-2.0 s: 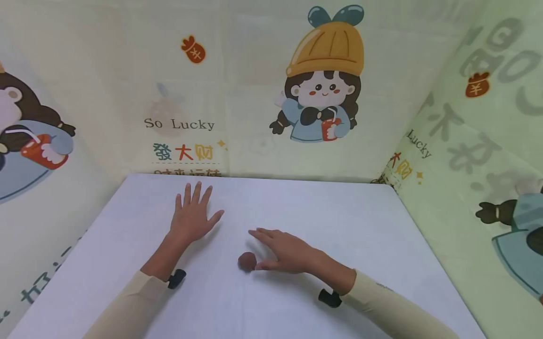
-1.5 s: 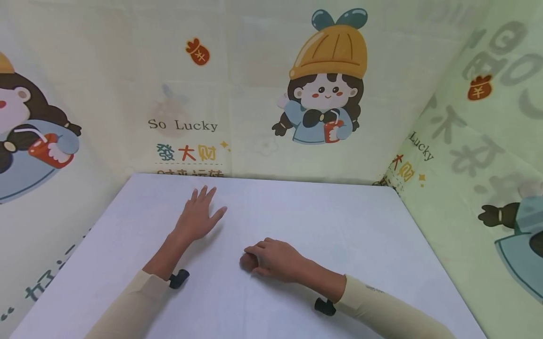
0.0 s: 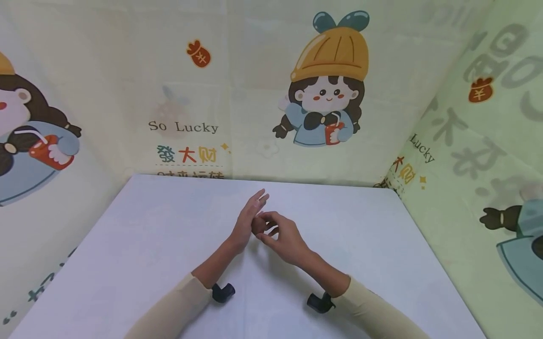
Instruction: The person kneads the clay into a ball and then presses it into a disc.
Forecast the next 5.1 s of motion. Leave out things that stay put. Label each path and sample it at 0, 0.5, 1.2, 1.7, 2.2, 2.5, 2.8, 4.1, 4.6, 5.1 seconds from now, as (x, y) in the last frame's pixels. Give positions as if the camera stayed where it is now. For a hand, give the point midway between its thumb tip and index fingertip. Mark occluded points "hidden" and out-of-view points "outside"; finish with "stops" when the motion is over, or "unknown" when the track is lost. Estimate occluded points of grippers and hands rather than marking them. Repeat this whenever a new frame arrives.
brown clay ball: (259, 225) (262, 225) (276, 231) (272, 226) (268, 225) (274, 227) (277, 229) (269, 219) (270, 218) (283, 220)
left hand: (261, 196) (264, 196) (275, 197) (267, 187) (259, 176) (272, 186) (277, 192) (257, 169) (265, 175) (283, 188)
right hand: (257, 227) (263, 221) (284, 192) (280, 194) (276, 198) (282, 194) (289, 192) (278, 196) (282, 190) unknown

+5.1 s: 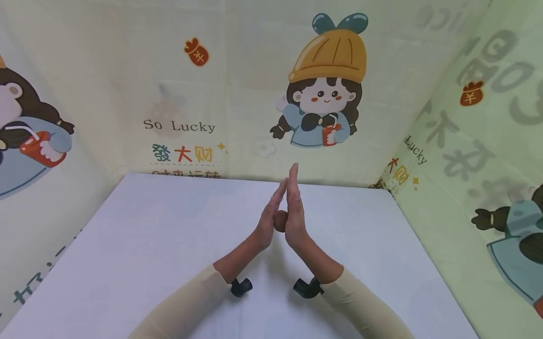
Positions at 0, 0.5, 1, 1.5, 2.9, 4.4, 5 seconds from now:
left hand: (281, 189) (285, 198) (277, 185) (265, 173) (284, 194) (281, 191) (274, 189)

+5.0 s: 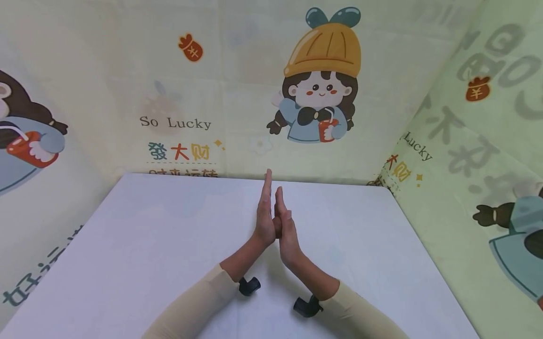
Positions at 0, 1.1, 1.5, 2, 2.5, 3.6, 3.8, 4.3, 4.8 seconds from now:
left hand: (268, 183) (276, 192) (277, 191) (279, 192) (280, 196) (271, 181) (272, 183) (276, 186) (277, 189)
right hand: (283, 200) (285, 197) (291, 189) (299, 179) (299, 181) (288, 191) (288, 191) (294, 186) (297, 175)

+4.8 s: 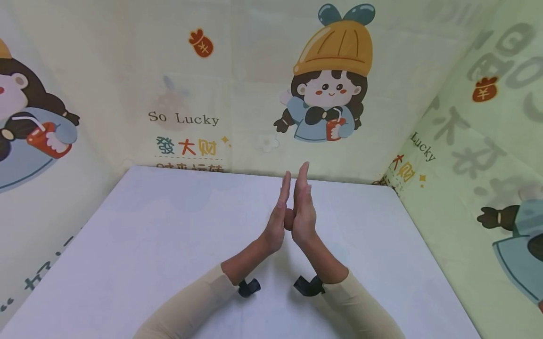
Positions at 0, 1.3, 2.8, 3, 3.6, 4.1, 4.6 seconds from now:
left hand: (286, 187) (279, 183) (279, 171) (284, 177) (294, 189) (291, 188) (278, 170)
right hand: (307, 174) (296, 175) (290, 184) (296, 178) (320, 161) (312, 165) (296, 176)

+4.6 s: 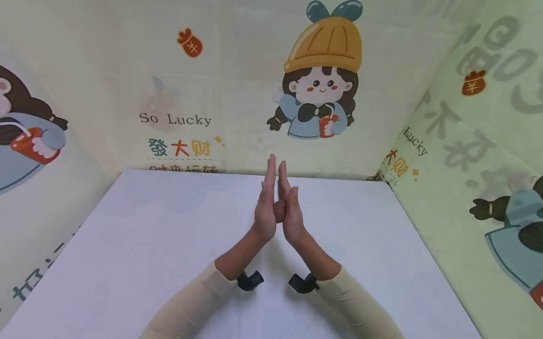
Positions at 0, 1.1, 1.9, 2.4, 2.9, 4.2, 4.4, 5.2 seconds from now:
brown clay ball: (279, 211) (280, 208) (295, 209) (292, 209) (279, 206) (284, 204) stops
left hand: (269, 168) (275, 166) (290, 185) (285, 179) (268, 161) (282, 170) (286, 174) (278, 168)
right hand: (287, 174) (291, 176) (314, 154) (302, 163) (288, 173) (300, 164) (306, 157) (297, 162)

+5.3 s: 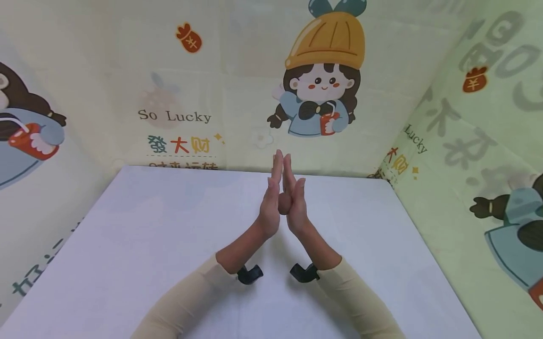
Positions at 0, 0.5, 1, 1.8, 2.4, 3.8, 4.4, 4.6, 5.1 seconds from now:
brown clay ball: (284, 203) (277, 202) (276, 202) (288, 210) (291, 210) (278, 208) (288, 207) (291, 208) (295, 208)
left hand: (276, 165) (267, 155) (265, 154) (285, 178) (286, 180) (267, 159) (286, 174) (289, 178) (289, 179)
right hand: (295, 165) (287, 171) (288, 176) (307, 166) (307, 163) (291, 179) (306, 167) (310, 161) (308, 162)

